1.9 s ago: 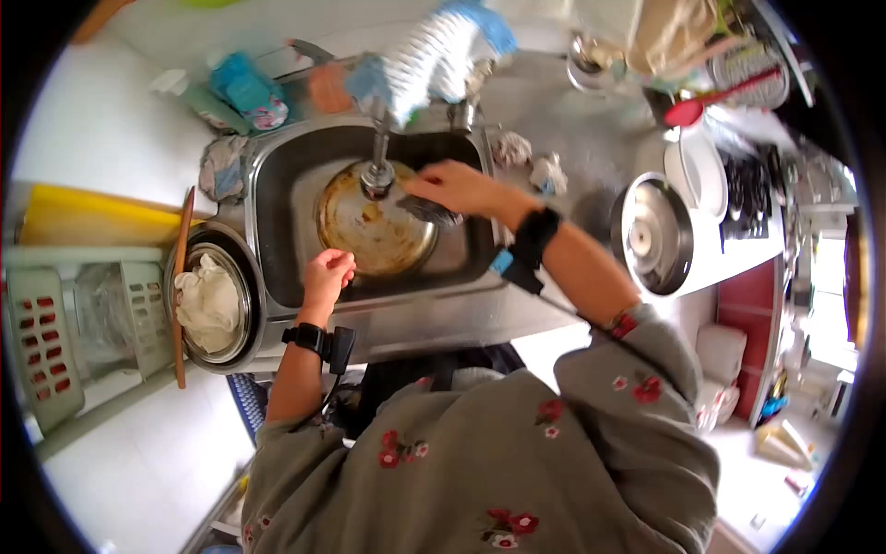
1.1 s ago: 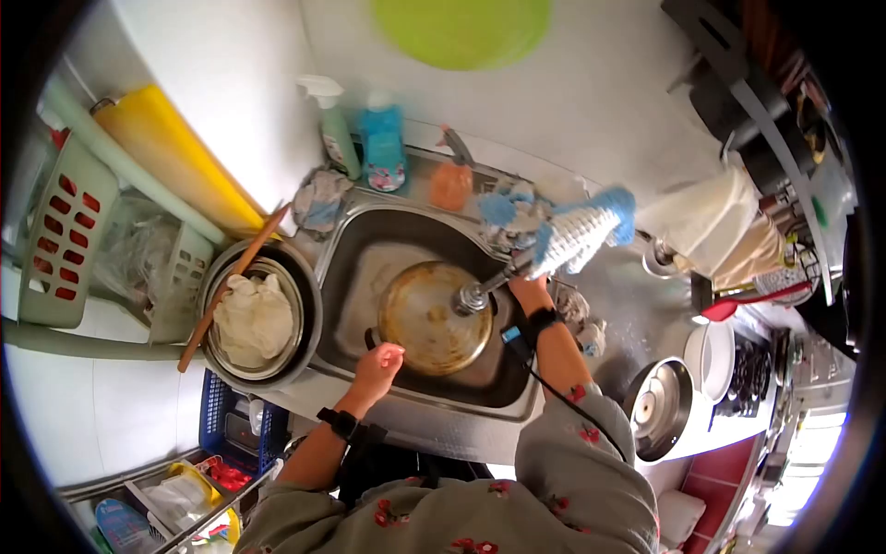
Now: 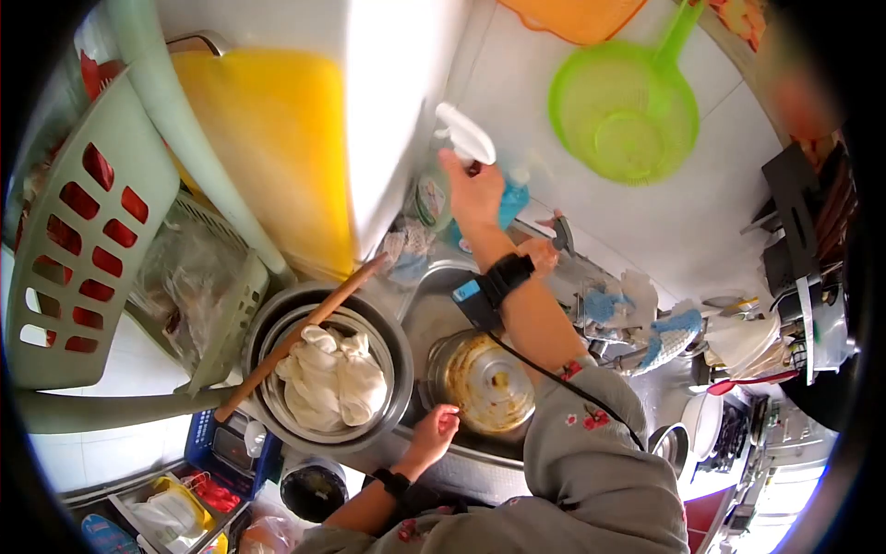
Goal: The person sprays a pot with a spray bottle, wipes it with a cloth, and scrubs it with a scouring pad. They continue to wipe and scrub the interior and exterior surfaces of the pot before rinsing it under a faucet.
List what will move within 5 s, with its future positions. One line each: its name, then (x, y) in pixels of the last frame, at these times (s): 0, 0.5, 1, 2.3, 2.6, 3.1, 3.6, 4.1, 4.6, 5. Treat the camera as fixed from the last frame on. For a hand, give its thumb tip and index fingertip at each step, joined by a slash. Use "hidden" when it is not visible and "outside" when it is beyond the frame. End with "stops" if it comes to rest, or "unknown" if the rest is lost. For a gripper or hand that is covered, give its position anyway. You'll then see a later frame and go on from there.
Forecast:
stained stainless steel pot: (483, 382) (483, 382) (500, 385) (503, 387) (502, 386) (495, 381) (481, 374) (471, 374) (481, 375) (492, 376)
green spray bottle with white trigger: (446, 180) (555, 428) (572, 456) (572, 453) (569, 455) (553, 448) (542, 425) (547, 441) (556, 447) (531, 448)
left hand: (457, 421)/(456, 411) (441, 403)/(435, 390) (458, 366)/(457, 378) (454, 365)/(463, 368) (457, 367)/(468, 373) (446, 362)/(431, 359) (433, 358)/(416, 355) (429, 351)/(429, 358) (446, 362)/(442, 366) (446, 373)/(439, 379)
right hand: (444, 156)/(458, 146) (551, 442)/(549, 405) (551, 451)/(550, 433) (551, 443)/(549, 425) (549, 444)/(553, 432) (534, 433)/(539, 419) (528, 406)/(539, 391) (538, 422)/(547, 410) (548, 436)/(552, 426) (518, 446)/(519, 431)

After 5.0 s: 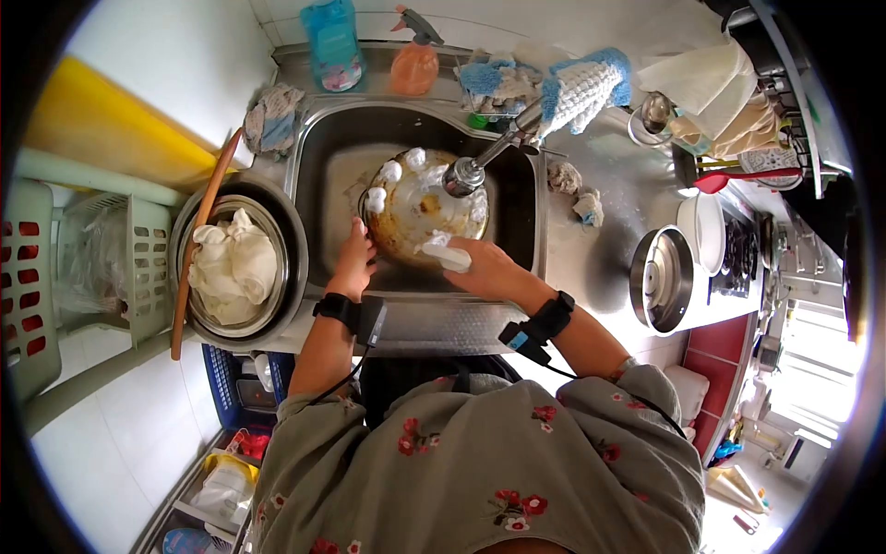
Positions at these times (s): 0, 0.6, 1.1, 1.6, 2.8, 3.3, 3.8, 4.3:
stained stainless steel pot: (425, 208) (424, 208) (429, 209) (433, 209) (429, 211) (418, 215) (406, 220) (401, 223)
green spray bottle with white trigger: (480, 274) (504, 264) (524, 283) (520, 207) (475, 277) (462, 267) (480, 241) (472, 249)
left hand: (355, 217)/(363, 229) (357, 222)/(364, 233) (363, 227)/(366, 237) (363, 231)/(363, 241) (361, 240)/(359, 248) unknown
right hand: (448, 273)/(447, 255) (471, 252)/(474, 234) (503, 282)/(498, 262) (505, 193)/(511, 194) (453, 280)/(454, 260) (423, 278)/(424, 257) (428, 251)/(428, 225) (408, 235)/(415, 213)

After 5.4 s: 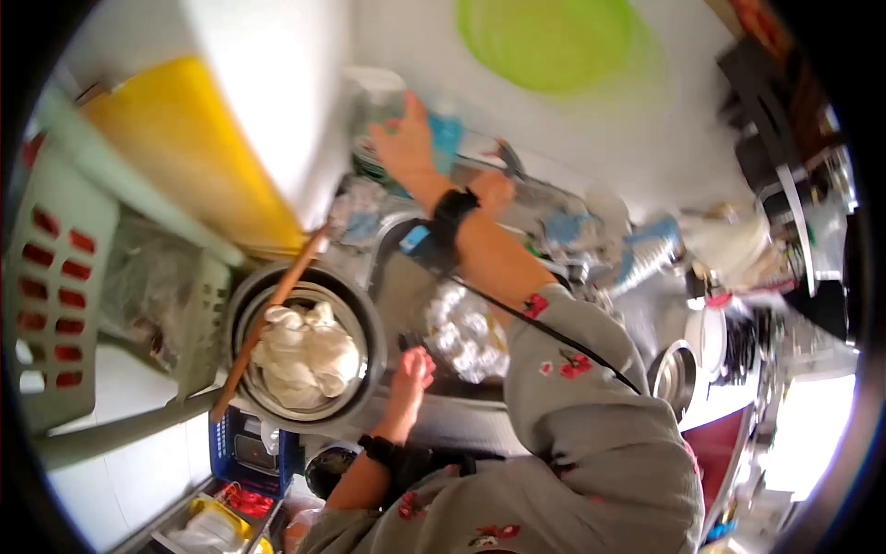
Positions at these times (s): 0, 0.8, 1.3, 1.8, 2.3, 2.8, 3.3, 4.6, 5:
stained stainless steel pot: (467, 332) (487, 326) (495, 327) (493, 325) (494, 325) (482, 323) (480, 326) (495, 330) (489, 326)
green spray bottle with white trigger: (374, 127) (391, 147) stops
small pinkish-gray cloth: hidden (579, 302) (524, 289) (520, 301) (532, 338) (486, 268) (463, 280) (514, 334) (470, 300)
left hand: (419, 353)/(424, 351) (439, 332)/(432, 336) (461, 357)/(453, 329) (467, 373)/(452, 327) (466, 374)/(451, 327) (467, 374)/(450, 328) (466, 373)/(451, 336) (481, 349)/(485, 328) (475, 317)/(486, 305)
right hand: (377, 126)/(397, 99) (587, 308)/(588, 298) (533, 295)/(530, 285) (529, 311)/(522, 300) (540, 345)/(537, 338) (488, 275)/(487, 268) (473, 293)/(465, 285) (529, 339)/(527, 322) (531, 348)/(536, 323)

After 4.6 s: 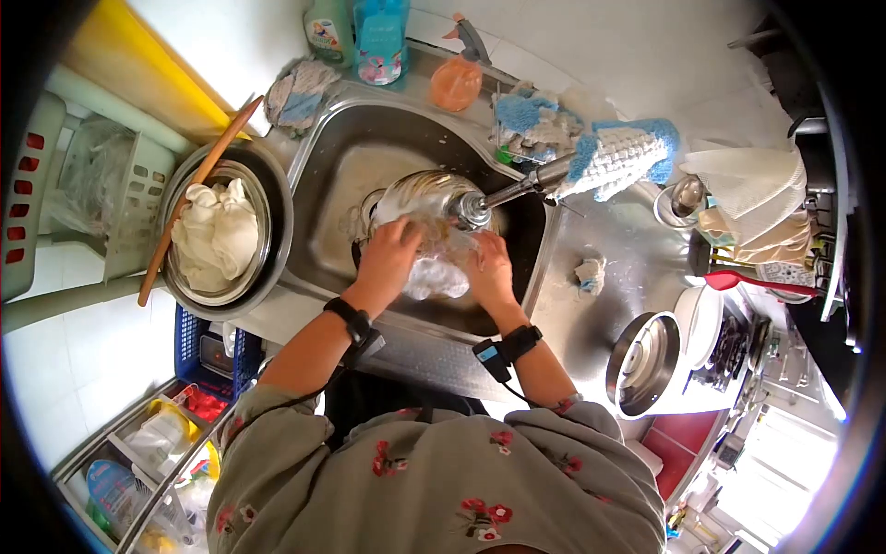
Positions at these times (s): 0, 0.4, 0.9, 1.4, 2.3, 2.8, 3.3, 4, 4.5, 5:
stained stainless steel pot: (429, 233) (434, 233) (429, 229) (408, 206) (403, 204) (406, 206) (407, 203) (418, 216) stops
small pinkish-gray cloth: (464, 248) (418, 199) (364, 248) (350, 188) (396, 266) (365, 211) (418, 237) (412, 257) (407, 273) (472, 194)
left hand: (411, 253)/(418, 229) (417, 219)/(431, 207) (380, 242)/(382, 244) (358, 205)/(351, 181) (383, 251)/(392, 246) (383, 235)/(377, 205) (407, 256)/(425, 234) (397, 259)/(415, 251) (388, 290)/(401, 287) (474, 222)/(467, 214)
right hand: (475, 254)/(476, 234) (482, 269)/(493, 240) (463, 274)/(488, 242) (428, 269)/(450, 239) (434, 263)/(446, 234) (448, 260)/(448, 237) (457, 262)/(453, 233) (516, 282)/(511, 259) (530, 316)/(530, 302) (535, 322)/(537, 305)

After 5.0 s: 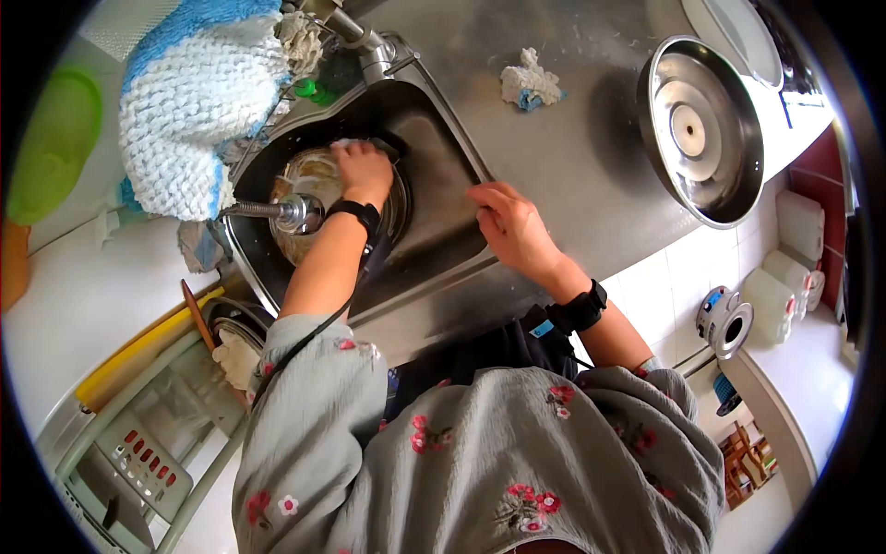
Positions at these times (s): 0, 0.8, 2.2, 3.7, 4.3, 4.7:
stained stainless steel pot: (339, 202) (339, 202) (350, 215) (394, 196) (378, 201) (374, 212)
small pinkish-gray cloth: (352, 147) (393, 223) hidden hidden hidden (383, 157)
left hand: (379, 162)/(372, 159) (333, 249)/(323, 228) (334, 254)/(279, 239) (322, 222)/(334, 220) (290, 215)/(308, 214) (279, 219)/(303, 221)
right hand: (488, 213)/(472, 195) (387, 230)/(389, 208) (346, 157)/(353, 159) (390, 151)/(393, 142) (395, 165)/(402, 154) (391, 182)/(384, 156)

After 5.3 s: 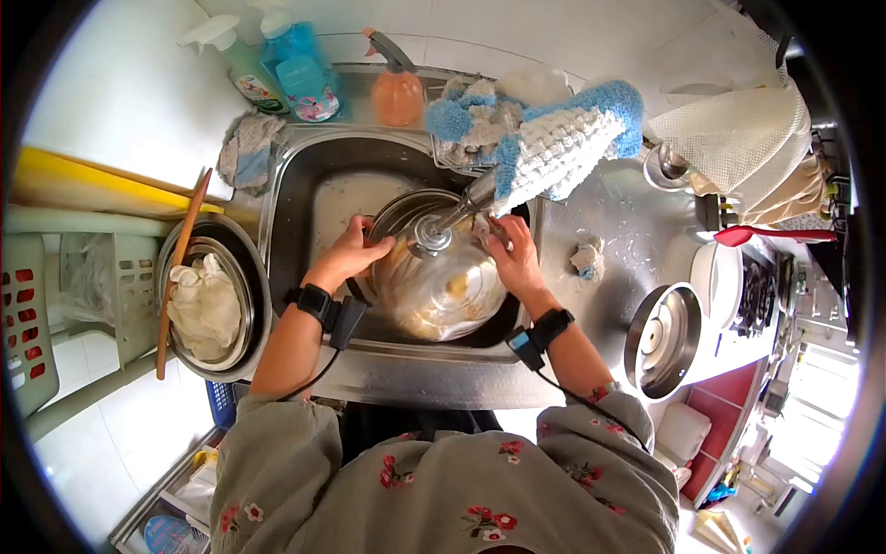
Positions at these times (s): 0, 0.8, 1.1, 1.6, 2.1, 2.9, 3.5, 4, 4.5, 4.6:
stained stainless steel pot: (436, 267) (433, 267) (409, 259) (402, 261) (403, 270) (401, 253) (402, 243) (404, 231) (392, 228) (393, 228)
small pinkish-gray cloth: (489, 233) (502, 231) (470, 238) (434, 231) (397, 225) (390, 271) (390, 246) (391, 225) (377, 209) (379, 260)
left hand: (392, 242)/(370, 229) (379, 221)/(382, 227) (344, 222)/(352, 234) (354, 236)/(350, 238) (356, 238)/(349, 237) (356, 235)/(354, 246) (360, 224)/(366, 236) (356, 224)/(376, 228) (371, 300)/(355, 269) (367, 299)/(351, 265)
right hand: (492, 240)/(493, 218) (495, 233)/(496, 227) (475, 246)/(471, 223) (440, 223)/(433, 210) (405, 263)/(392, 235) (399, 310)/(386, 284) (443, 213)/(441, 193) (387, 265)/(376, 230) (373, 256)/(357, 231) (396, 303)/(373, 286)

